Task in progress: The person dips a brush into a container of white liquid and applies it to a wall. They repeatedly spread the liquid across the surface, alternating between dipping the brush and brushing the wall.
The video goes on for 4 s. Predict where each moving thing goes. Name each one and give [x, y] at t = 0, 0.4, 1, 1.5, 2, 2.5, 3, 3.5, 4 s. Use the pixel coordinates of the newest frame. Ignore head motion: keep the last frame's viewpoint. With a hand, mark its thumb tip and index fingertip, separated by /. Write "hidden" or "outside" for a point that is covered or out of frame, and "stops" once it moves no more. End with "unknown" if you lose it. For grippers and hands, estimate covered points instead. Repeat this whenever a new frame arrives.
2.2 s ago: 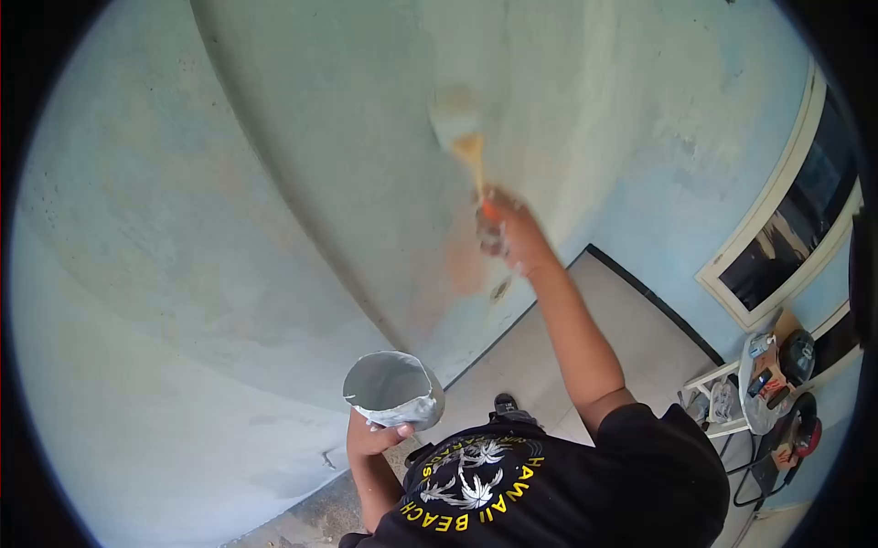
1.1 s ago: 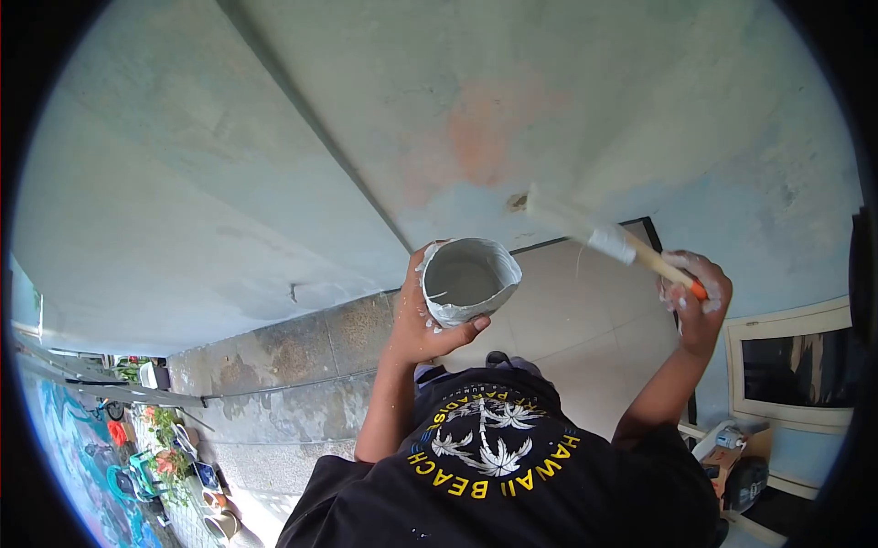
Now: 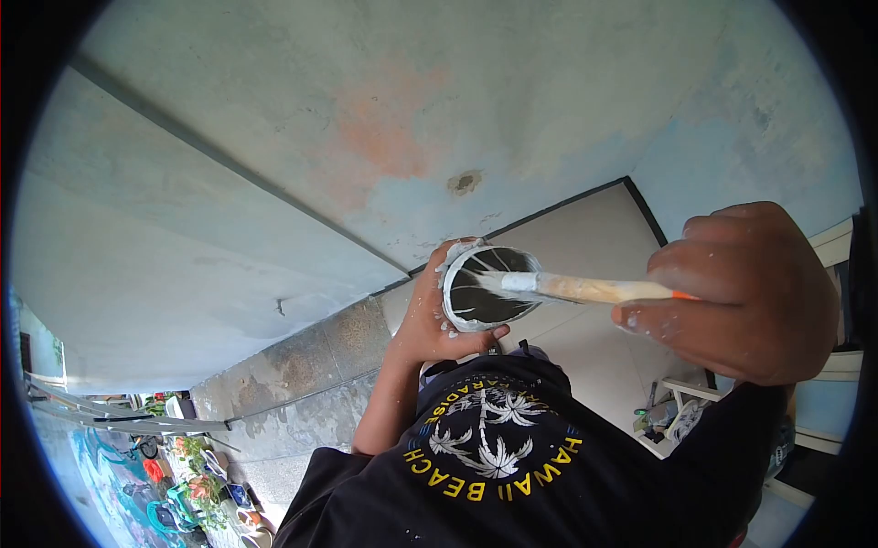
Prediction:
wooden paintbrush with orange tip: [569, 288] [560, 293] [532, 300] [514, 304] [482, 276] [500, 292] [516, 299] [493, 286] [467, 280]
paint-coated plastic container: [490, 288] [497, 296] [500, 295] [490, 295] [448, 268] [479, 285] [438, 277] [462, 277] [413, 265]
left hand: [502, 331]/[474, 242] [507, 341]/[490, 257] [509, 347]/[493, 255] [503, 344]/[481, 246] [470, 314]/[432, 231] [496, 334]/[464, 233] [472, 326]/[428, 226] [480, 322]/[441, 224] [441, 311]/[392, 213]
right hand: [674, 333]/[651, 314] [653, 337]/[632, 321] [616, 359]/[617, 326] [582, 354]/[590, 328] [558, 328]/[550, 302] [559, 335]/[537, 307] [605, 348]/[587, 325] [566, 327]/[551, 304] [561, 324]/[547, 297]

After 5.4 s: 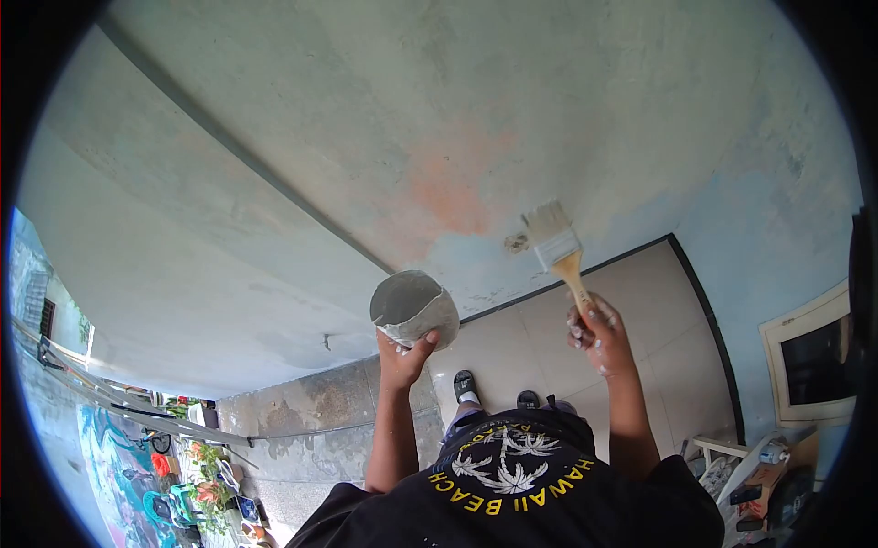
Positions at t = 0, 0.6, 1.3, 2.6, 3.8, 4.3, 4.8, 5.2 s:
wooden paintbrush with orange tip: [567, 263] [499, 235] [494, 199] [480, 287] [476, 84] [487, 257] [475, 147] [486, 249]
paint-coated plastic container: [413, 310] [347, 299] [324, 264] [316, 264] [320, 261] [328, 275] [384, 342] [398, 402]
left hand: [434, 333]/[410, 296] [362, 317]/[339, 290] [329, 283]/[315, 253] [315, 287]/[314, 253] [320, 281]/[317, 249] [338, 289]/[323, 272] [412, 348]/[371, 345] [422, 400]/[386, 401]
right hand: [595, 306]/[577, 296] [505, 248]/[505, 265] [499, 205]/[508, 224] [482, 287]/[485, 294] [479, 103]/[472, 129] [489, 262]/[490, 274] [488, 166]/[483, 180] [488, 263]/[492, 273]

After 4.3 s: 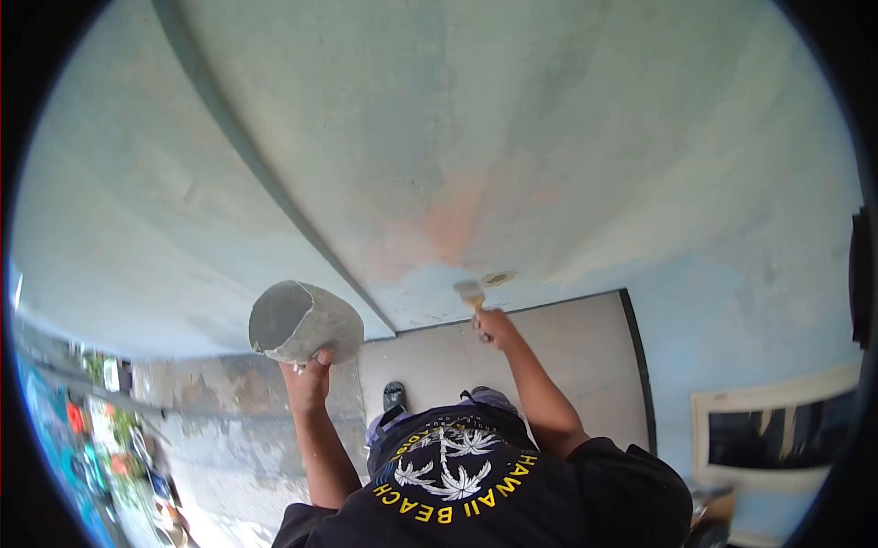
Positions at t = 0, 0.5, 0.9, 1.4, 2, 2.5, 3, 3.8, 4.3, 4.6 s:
wooden paintbrush with orange tip: [475, 301] [551, 217] [474, 290] [596, 180] [486, 264] [472, 258] [549, 166] [555, 187] [467, 309] [502, 172]
paint-coated plastic container: [305, 323] [387, 435] [394, 491] [388, 485] [389, 484] [412, 483] [412, 483] [406, 473] [421, 481] [427, 482]
left hand: [323, 355]/[294, 310] [430, 455]/[361, 427] [428, 496]/[372, 482] [428, 501]/[368, 477] [431, 498]/[364, 475] [459, 497]/[384, 473] [460, 495]/[389, 473] [458, 487]/[386, 456] [475, 492]/[398, 465] [482, 490]/[398, 466]
right hand: [476, 307]/[475, 322] [562, 249]/[545, 259] [473, 306]/[473, 317] [595, 224]/[574, 242] [489, 274]/[490, 292] [471, 278]/[471, 287] [541, 214]/[529, 237] [558, 231]/[539, 252] [464, 309]/[468, 307] [506, 217]/[511, 243]

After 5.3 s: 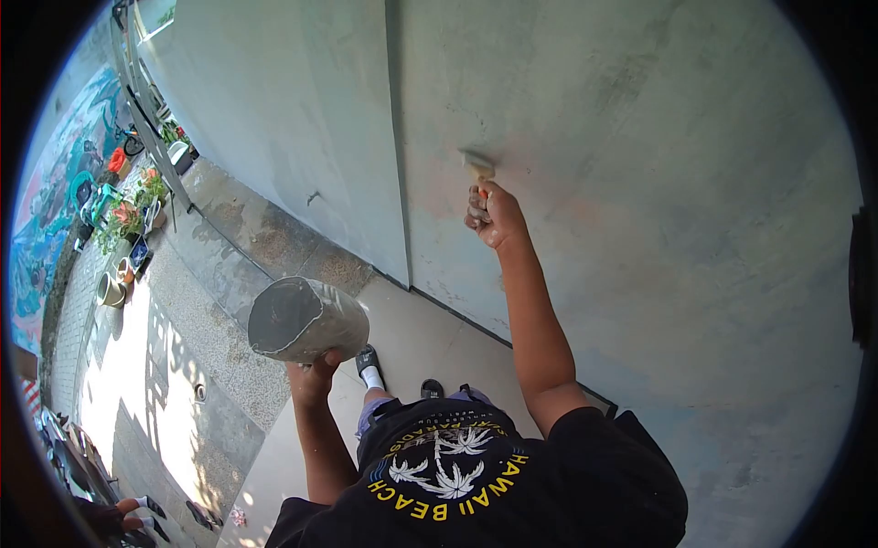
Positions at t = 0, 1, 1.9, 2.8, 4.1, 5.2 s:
wooden paintbrush with orange tip: [483, 171] [533, 142] [525, 153] [488, 229] [539, 138] [488, 214]
paint-coated plastic container: [307, 321] [311, 302] [333, 289] [352, 284] [342, 272] [314, 255]
left hand: [331, 353]/[306, 306] [329, 337]/[320, 299] [359, 326]/[343, 286] [381, 319]/[363, 282] [374, 311]/[352, 268] [335, 292]/[328, 255]
right hand: [481, 178]/[478, 190] [518, 168]/[501, 191] [505, 177]/[496, 197] [476, 250]/[474, 271] [523, 170]/[508, 190] [473, 226]/[467, 245]

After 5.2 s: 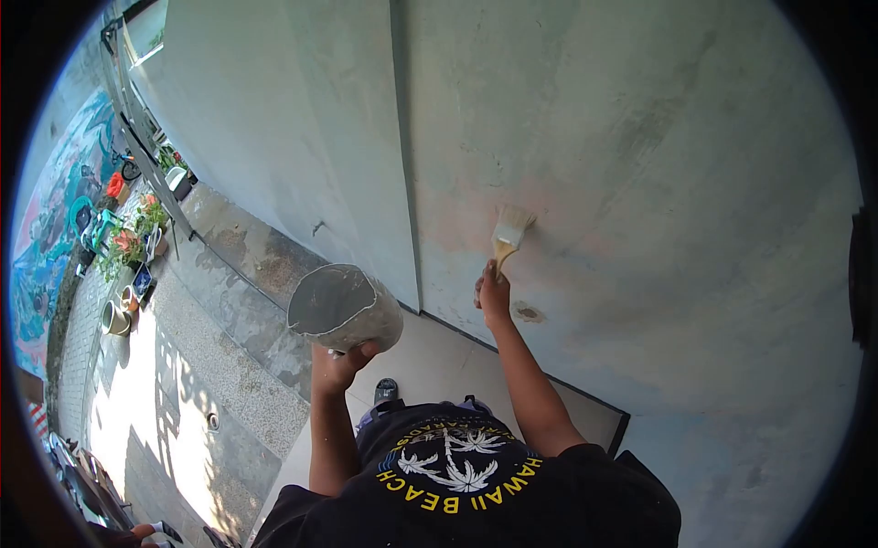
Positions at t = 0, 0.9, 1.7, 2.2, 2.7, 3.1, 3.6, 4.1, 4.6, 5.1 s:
wooden paintbrush with orange tip: [505, 247] [487, 258] [493, 243] [526, 199] [467, 287] [541, 191] [469, 271] [546, 218] [518, 242] [494, 271]
paint-coated plastic container: [344, 308] [284, 260] [271, 254] [268, 256] [262, 247] [263, 252] [262, 254] [260, 254] [270, 251] [278, 255]
left hand: [371, 347]/[356, 306] [288, 293]/[298, 257] [267, 283]/[278, 252] [258, 284]/[278, 248] [252, 277]/[274, 236] [253, 281]/[275, 240] [251, 284]/[273, 239] [246, 282]/[272, 240] [257, 282]/[281, 235] [264, 286]/[289, 240]
right hand: [490, 260]/[485, 278] [480, 269]/[470, 279] [488, 256]/[473, 269] [519, 224]/[502, 241] [472, 289]/[460, 302] [529, 216]/[505, 235] [472, 277]/[462, 291] [538, 231]/[519, 246] [524, 253]/[509, 267] [488, 281]/[473, 295]

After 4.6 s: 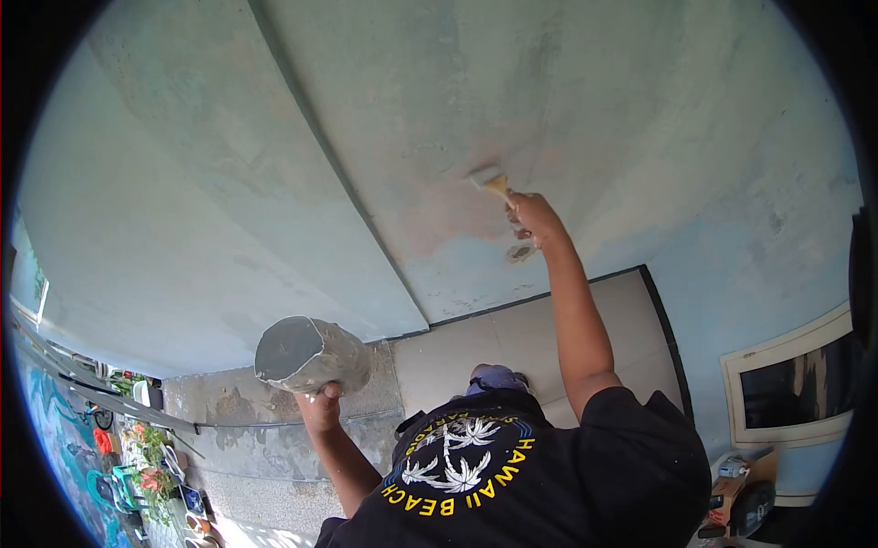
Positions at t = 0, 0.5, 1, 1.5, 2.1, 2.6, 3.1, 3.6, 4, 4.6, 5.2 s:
wooden paintbrush with orange tip: [497, 184] [485, 229] [547, 98] [488, 275] [541, 6] [432, 91] outside hidden [406, 170] [486, 84] hidden
paint-coated plastic container: [311, 356] [322, 352] [324, 357] [335, 356] [357, 361] [325, 363] [295, 343] [262, 309] [267, 309] [320, 107] outside
left hand: [330, 391]/[304, 336] [341, 387]/[316, 334] [341, 393]/[317, 337] [353, 390]/[333, 342] [380, 391]/[346, 343] [354, 407]/[314, 347] [328, 391]/[292, 335] [294, 327]/[262, 315] [312, 325]/[256, 322] [412, 79]/[316, 110] outside
right hand: [509, 188]/[506, 207] [487, 240]/[484, 260] [573, 115]/[561, 142] [492, 276]/[494, 292] [553, 28]/[538, 59] [448, 100]/[456, 109] [364, 18]/[374, 35] unknown

